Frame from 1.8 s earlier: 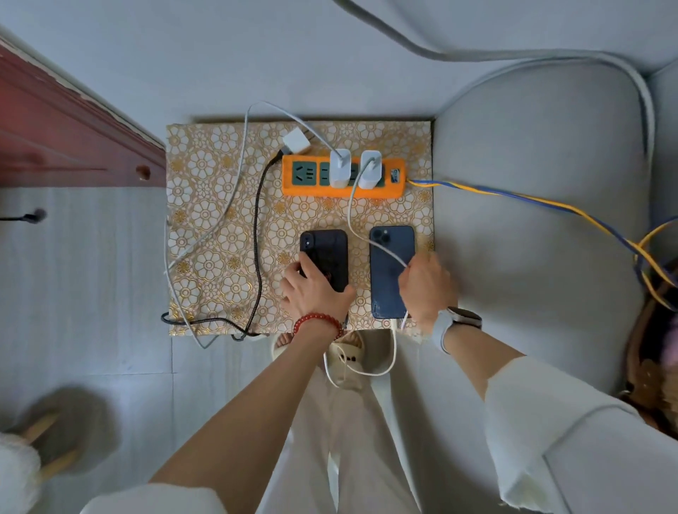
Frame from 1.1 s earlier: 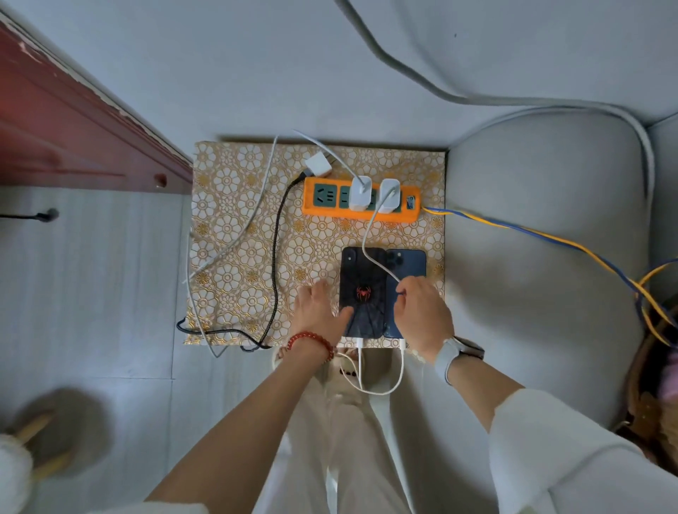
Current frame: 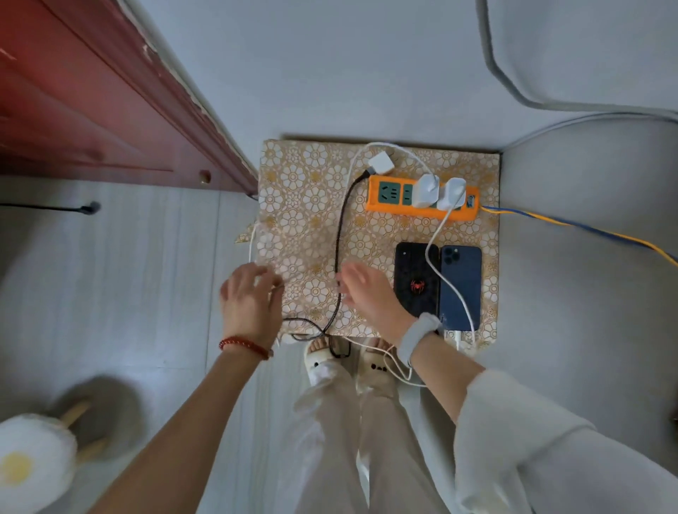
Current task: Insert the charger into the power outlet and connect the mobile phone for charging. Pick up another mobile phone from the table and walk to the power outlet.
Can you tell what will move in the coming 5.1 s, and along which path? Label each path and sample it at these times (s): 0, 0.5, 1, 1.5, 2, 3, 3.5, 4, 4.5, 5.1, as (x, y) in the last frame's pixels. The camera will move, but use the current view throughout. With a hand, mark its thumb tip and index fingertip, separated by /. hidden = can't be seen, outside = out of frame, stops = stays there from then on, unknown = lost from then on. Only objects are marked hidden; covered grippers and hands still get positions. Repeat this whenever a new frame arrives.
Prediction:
long white charging cable: (337, 278) (397, 413) (394, 355) (430, 310) stops
left hand: (278, 289)/(277, 287) (324, 406)/(331, 386) (368, 423)/(360, 397) unknown
right hand: (344, 267)/(335, 278) (391, 361)/(388, 375) (451, 402)/(433, 402) unknown

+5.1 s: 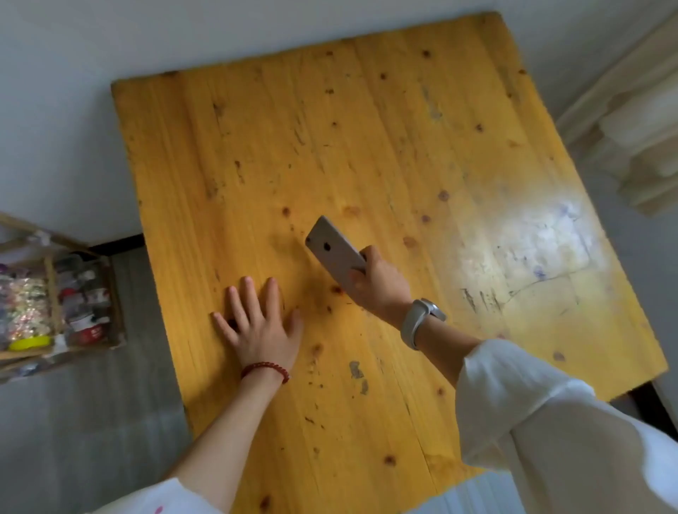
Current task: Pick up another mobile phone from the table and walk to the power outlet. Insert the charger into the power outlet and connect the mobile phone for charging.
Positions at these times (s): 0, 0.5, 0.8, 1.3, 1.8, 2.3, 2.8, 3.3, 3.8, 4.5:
silver iPhone: (338, 255) outside outside outside hidden hidden hidden hidden hidden hidden
left hand: (296, 315)/(271, 283) (611, 466)/(610, 427) outside outside unknown
right hand: (355, 269)/(359, 260) outside outside outside unknown

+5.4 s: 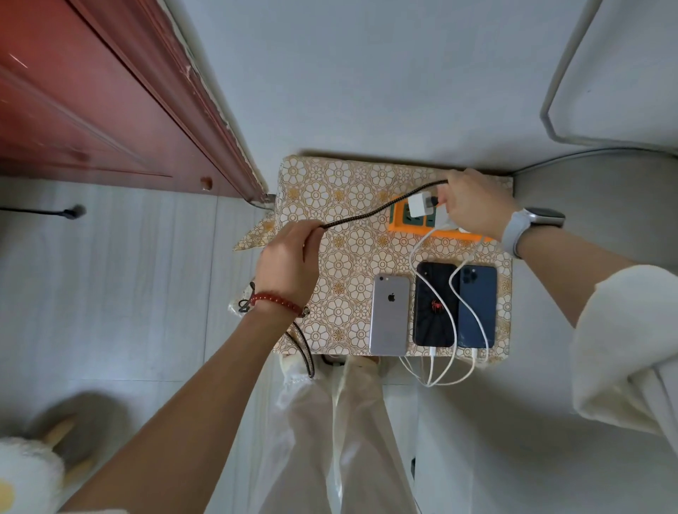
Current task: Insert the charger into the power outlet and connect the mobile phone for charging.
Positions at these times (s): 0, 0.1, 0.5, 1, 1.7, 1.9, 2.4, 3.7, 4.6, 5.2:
black multi-head charging cable: (328, 225) (334, 225) (339, 222) (335, 221) (319, 204) (312, 204) (310, 201) (226, 293) (336, 376) (443, 360)
left hand: (314, 226)/(318, 222) (320, 226)/(324, 222) (327, 223)/(332, 222) (322, 221)/(327, 218) (307, 205)/(316, 203) (301, 205)/(309, 203) (297, 200)/(304, 197) (258, 283)/(255, 293) (330, 374)/(358, 394) (411, 442)/(417, 431)
right hand: (451, 195)/(448, 197) (455, 193)/(453, 199) (455, 188)/(463, 192) (445, 200)/(442, 198) (436, 201)/(444, 199) (434, 206)/(443, 205) (435, 209)/(436, 208) (270, 359)/(264, 324) (376, 404)/(364, 442) (461, 373)/(442, 390)

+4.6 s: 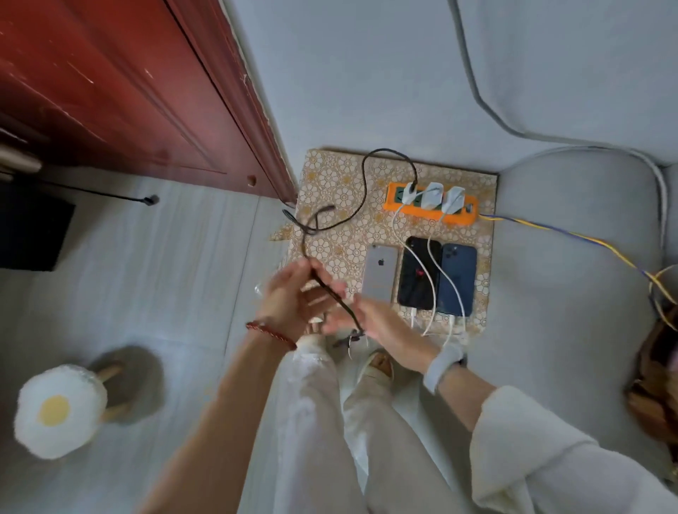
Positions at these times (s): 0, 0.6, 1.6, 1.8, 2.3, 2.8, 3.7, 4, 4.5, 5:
silver iPhone: (378, 276) (378, 276) (378, 276) (378, 276) (378, 276) (378, 276) (378, 276) (379, 274) (385, 276) (364, 271)
black multi-head charging cable: (314, 272) (392, 269) (313, 328) (293, 343) (309, 407) (355, 360) (357, 352) (372, 334) (377, 335) (365, 334)
left hand: (307, 261)/(322, 270) (367, 338)/(374, 335) (334, 341)/(345, 350) (295, 335)/(305, 338) (290, 378)/(303, 378) (335, 329)/(337, 322) (340, 307)/(332, 297) (385, 285)/(358, 272) (385, 280)/(373, 275) (361, 273)/(362, 274)
right hand: (340, 298)/(329, 324) (395, 262)/(378, 269) (383, 307)/(372, 319) (374, 354)/(363, 393) (392, 303)/(386, 306) (358, 339)/(363, 343) (378, 332)/(371, 339) (394, 315)/(385, 318) (402, 320)/(394, 322) (383, 314)/(372, 318)

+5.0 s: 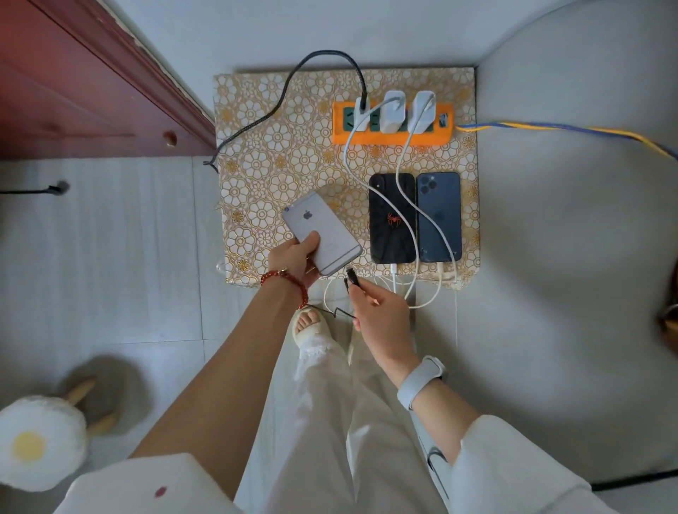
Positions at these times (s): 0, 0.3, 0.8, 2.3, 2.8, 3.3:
silver iPhone: (321, 233) (315, 235) (322, 234) (317, 235) (330, 239) (339, 220)
left hand: (318, 236)/(319, 238) (313, 237)/(314, 240) (318, 237)/(320, 239) (315, 241)/(313, 240) (321, 247)/(322, 240) (336, 234)/(322, 215)
right hand: (354, 285)/(341, 293) (355, 286)/(344, 297) (358, 285)/(352, 304) (353, 286)/(354, 311) (359, 298)/(355, 316) (377, 269)/(376, 234)

